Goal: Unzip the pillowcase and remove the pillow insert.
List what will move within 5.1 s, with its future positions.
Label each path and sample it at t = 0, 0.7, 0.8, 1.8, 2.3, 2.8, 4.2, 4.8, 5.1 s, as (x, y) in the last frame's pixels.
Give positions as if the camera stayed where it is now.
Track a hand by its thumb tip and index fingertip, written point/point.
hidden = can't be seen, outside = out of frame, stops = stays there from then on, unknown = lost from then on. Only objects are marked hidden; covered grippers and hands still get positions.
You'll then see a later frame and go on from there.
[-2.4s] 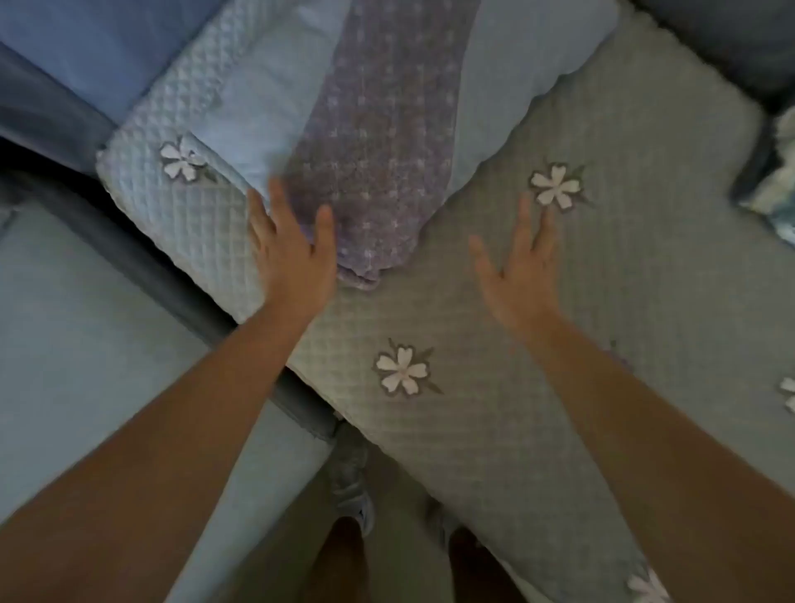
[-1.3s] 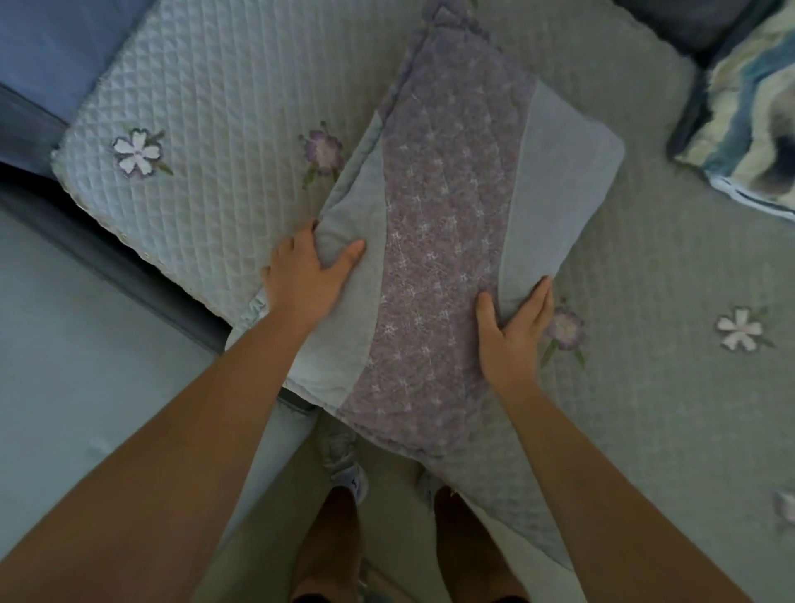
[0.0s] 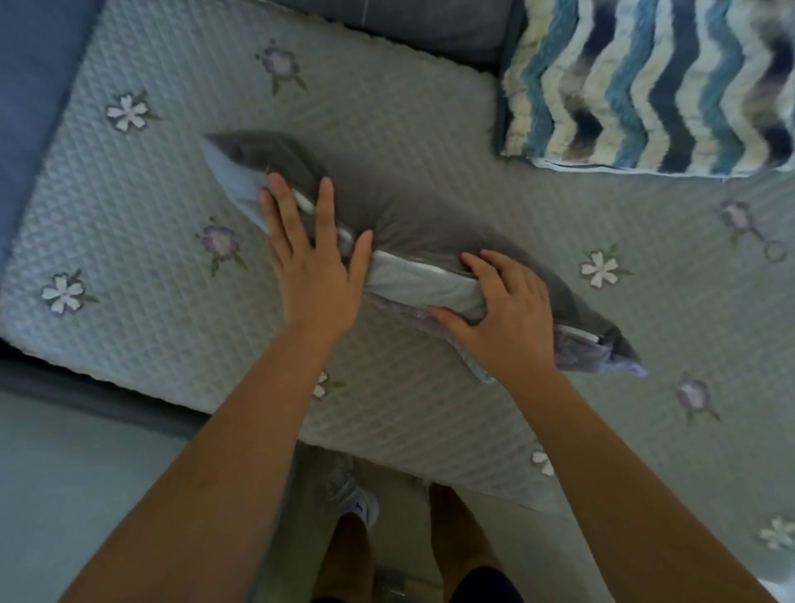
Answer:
gray and purple pillowcase: (416, 261) (480, 247) (491, 243) (524, 208) (538, 204) (549, 255) (443, 206) (371, 247) (365, 290)
white pillow insert: hidden hidden hidden hidden hidden hidden hidden (421, 230) (407, 261)
left hand: (365, 230)/(323, 185) (398, 170)/(368, 126) (441, 171)/(425, 134) (626, 313)/(617, 304) (609, 261)/(592, 256) (553, 184)/(532, 197) (430, 133)/(427, 125) (316, 13)/(319, 8) (327, 22)/(329, 32)
right hand: (437, 303)/(469, 258) (645, 328)/(660, 314) (645, 326)/(653, 315) (617, 341)/(640, 314) (655, 349)/(653, 326) (675, 366)/(675, 343) (467, 189)/(481, 182) (444, 169)/(455, 174) (453, 199)/(462, 205)

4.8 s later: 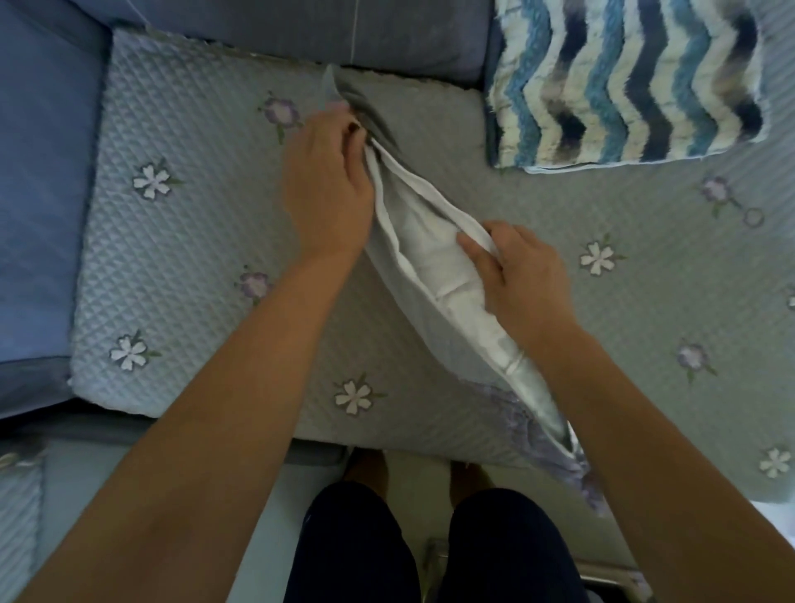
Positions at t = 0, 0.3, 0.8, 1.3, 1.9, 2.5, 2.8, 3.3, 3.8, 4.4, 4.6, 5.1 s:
gray and purple pillowcase: (422, 311) (420, 342) (495, 292) (459, 274) (460, 242) (417, 270) (410, 257) (410, 264) (409, 257) (434, 249) (433, 249) (443, 240)
white pillow insert: (447, 271) (438, 297) (433, 306) (425, 282) (473, 287) (516, 291) (490, 302) (483, 308) (487, 313) (499, 314) (506, 314) (510, 323)
left hand: (352, 132)/(351, 123) (360, 135)/(358, 135) (365, 175)/(312, 169) (423, 311)/(408, 301) (439, 350)/(407, 302) (414, 358)/(388, 325) (373, 354)/(363, 325) (381, 357)/(378, 333) (371, 347)/(367, 325) (413, 352)/(409, 339) (414, 357)/(409, 335) (403, 321)/(401, 303)
right hand: (469, 237)/(475, 231) (477, 257)/(482, 254) (546, 282)/(553, 313) (489, 345)/(495, 325) (477, 372)/(475, 363) (462, 305)/(462, 301) (443, 333)/(442, 326) (409, 329)/(415, 332) (456, 335)/(456, 331) (450, 324)/(450, 325) (458, 327)/(459, 327) (572, 350)/(572, 351)

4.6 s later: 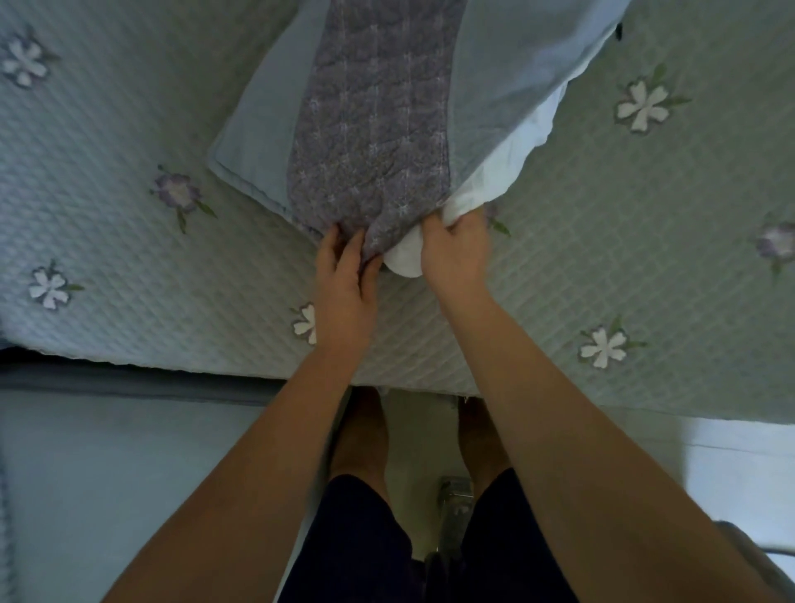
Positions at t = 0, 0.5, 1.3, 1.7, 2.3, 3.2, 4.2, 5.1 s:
gray and purple pillowcase: (379, 87) (410, 65) (337, 51) outside outside (267, 54) (315, 118) (345, 57)
white pillow insert: (494, 177) (508, 203) (509, 174) (513, 193) (520, 189) (474, 210) (538, 234) (600, 162)
left hand: (373, 259)/(364, 231) (347, 206)/(349, 185) (320, 0)/(302, 40) (442, 40)/(421, 31) (437, 15)/(418, 5) outside (418, 230)/(392, 158) (525, 168)/(441, 161)
right hand: (427, 209)/(429, 209) (601, 229)/(601, 239) (565, 241)/(612, 192) (514, 66)/(624, 32) (508, 114)/(571, 81) (502, 173)/(535, 141) (568, 190)/(644, 180) (669, 177)/(721, 198)

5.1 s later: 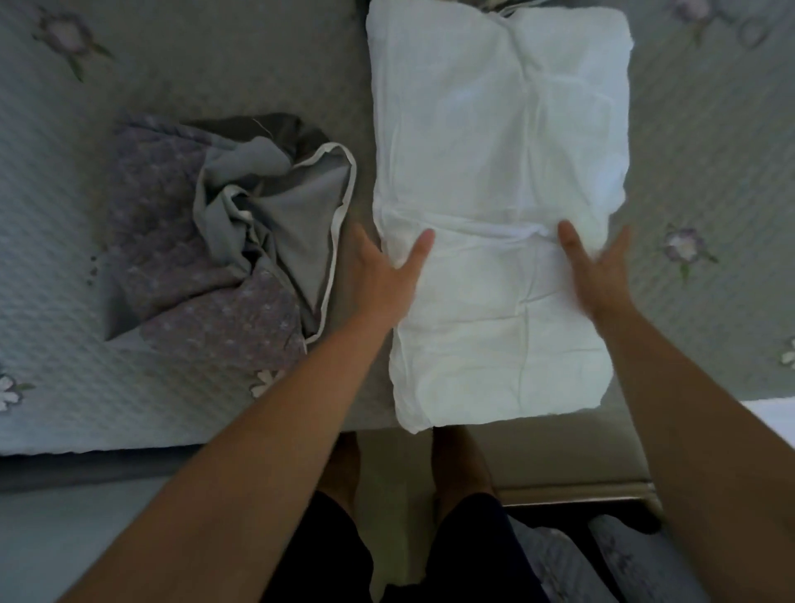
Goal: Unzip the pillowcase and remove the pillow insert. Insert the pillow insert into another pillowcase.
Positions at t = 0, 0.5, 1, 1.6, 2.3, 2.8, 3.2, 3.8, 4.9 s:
gray and purple pillowcase: (224, 236) (224, 236) (224, 236) (206, 245) (129, 355) (130, 338) stops
white pillow insert: (497, 218) (489, 81) outside (189, 15) (189, 15) outside (319, 27) (299, 43) (509, 97)
blue and cream zigzag pillowcase: outside outside outside outside outside outside outside outside (624, 96)
left hand: (431, 231)/(361, 224) (370, 14)/(356, 24) outside/(249, 29) (240, 228)/(154, 196) (114, 260)/(33, 248) (442, 94)/(404, 14) (444, 94)/(392, 35) (392, 234)/(405, 170) (534, 197)/(524, 211)
right hand: (560, 222)/(618, 223) (568, 41)/(635, 29) (416, 191)/(462, 175) (287, 217)/(339, 217) (275, 227)/(282, 196) (520, 49)/(521, 49) outside/(490, 17) (545, 150)/(535, 153) (631, 264)/(624, 264)

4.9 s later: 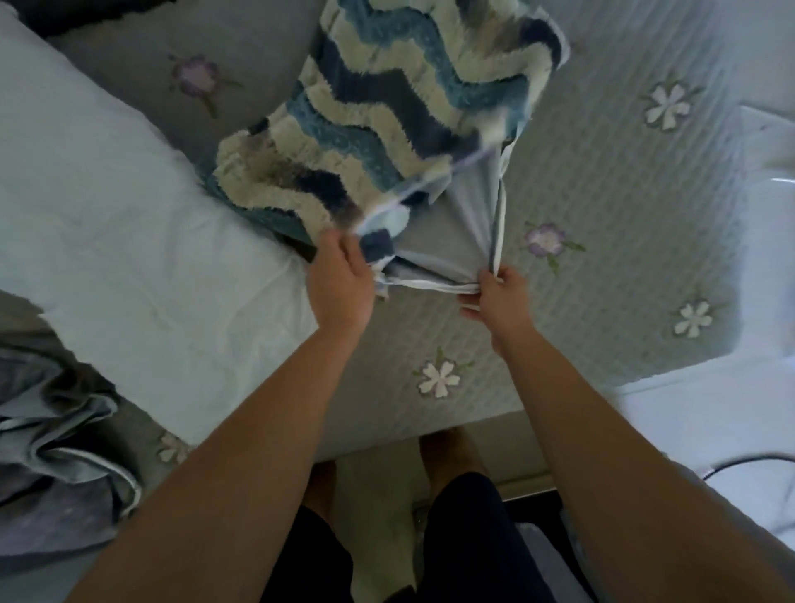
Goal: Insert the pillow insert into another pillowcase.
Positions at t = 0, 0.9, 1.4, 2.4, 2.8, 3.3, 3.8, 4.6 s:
white pillow insert: (124, 242) (124, 242) outside (305, 105) (590, 300) (592, 263) (544, 271) (476, 233)
blue and cream zigzag pillowcase: (397, 131) (427, 168) (398, 176) (398, 176) (398, 176) (405, 177) (389, 166) (303, 150)
left hand: (349, 236)/(349, 249) (307, 259)/(311, 243) (58, 280)/(27, 323) outside (492, 301)/(478, 288) (436, 129)/(434, 93) (379, 143)/(390, 106) (359, 250)/(346, 218)
right hand: (482, 274)/(476, 275) (499, 260)/(543, 258) (211, 276)/(249, 233) (517, 279)/(588, 230) (559, 374)/(613, 378) (485, 217)/(577, 174) (486, 265)/(504, 225) (461, 210)/(468, 150)

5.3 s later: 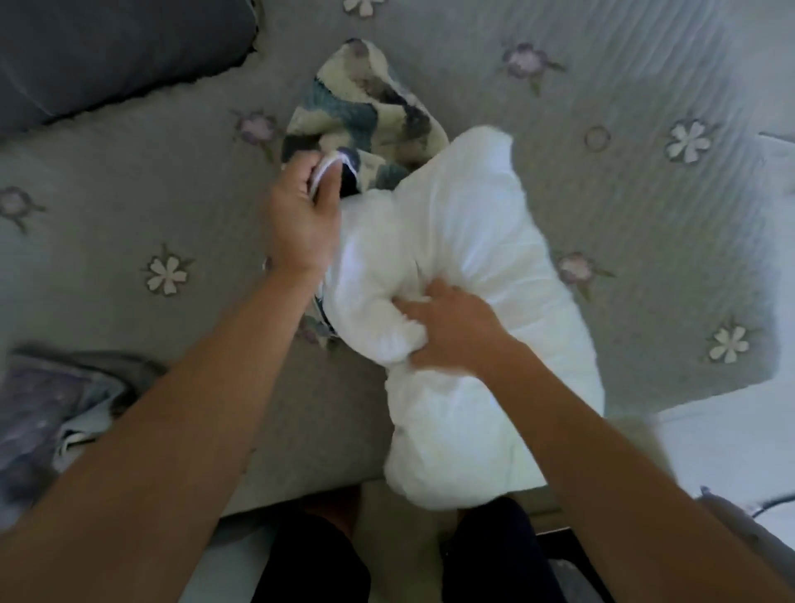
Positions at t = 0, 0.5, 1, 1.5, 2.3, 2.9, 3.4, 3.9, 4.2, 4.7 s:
white pillow insert: (472, 317) (450, 330) (416, 349) (400, 353) (451, 345) (454, 340) (423, 333) (428, 337) (454, 358) (433, 350)
blue and cream zigzag pillowcase: (358, 137) (341, 152) (339, 143) (354, 130) (381, 166) (376, 165) (361, 180) (353, 203) (358, 236) (349, 223)
left hand: (331, 163)/(332, 175) (303, 202)/(280, 252) (277, 233)/(270, 187) (329, 188)/(320, 184) (364, 302)/(307, 280) (288, 240)/(279, 259) (295, 280)/(294, 275) (313, 322)/(297, 284) (367, 339)/(367, 354) (235, 261)/(286, 264)
right hand: (410, 360)/(396, 295) (382, 327)/(405, 245) (411, 249)/(484, 195) (384, 294)/(411, 259) (451, 232)/(494, 230) (363, 333)/(401, 273) (328, 336)/(353, 264) (396, 328)/(385, 282) (404, 346)/(410, 316) (326, 321)/(349, 301)

